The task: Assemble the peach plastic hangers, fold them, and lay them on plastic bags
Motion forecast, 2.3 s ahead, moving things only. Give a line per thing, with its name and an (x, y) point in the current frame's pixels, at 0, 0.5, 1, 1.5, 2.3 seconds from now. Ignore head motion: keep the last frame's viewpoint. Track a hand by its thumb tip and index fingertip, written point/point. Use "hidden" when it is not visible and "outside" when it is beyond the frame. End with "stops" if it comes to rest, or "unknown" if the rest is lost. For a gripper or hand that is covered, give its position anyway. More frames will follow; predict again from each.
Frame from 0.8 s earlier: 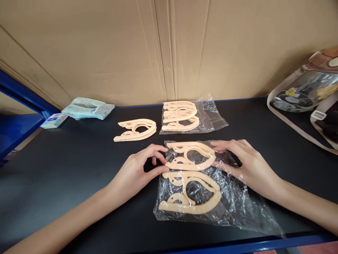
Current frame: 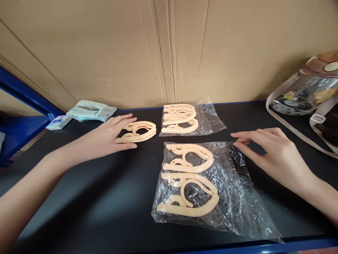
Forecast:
peach folding hanger: (137, 131) (145, 128) (217, 164) (273, 186) (212, 199)
left hand: (139, 138)/(138, 119) (141, 135)/(141, 113) (199, 178)/(214, 136) (158, 205)/(172, 165) (159, 208)/(170, 171)
right hand: (239, 144)/(231, 138) (244, 145)/(236, 139) (225, 181)/(216, 147) (276, 195)/(260, 166) (246, 204)/(234, 173)

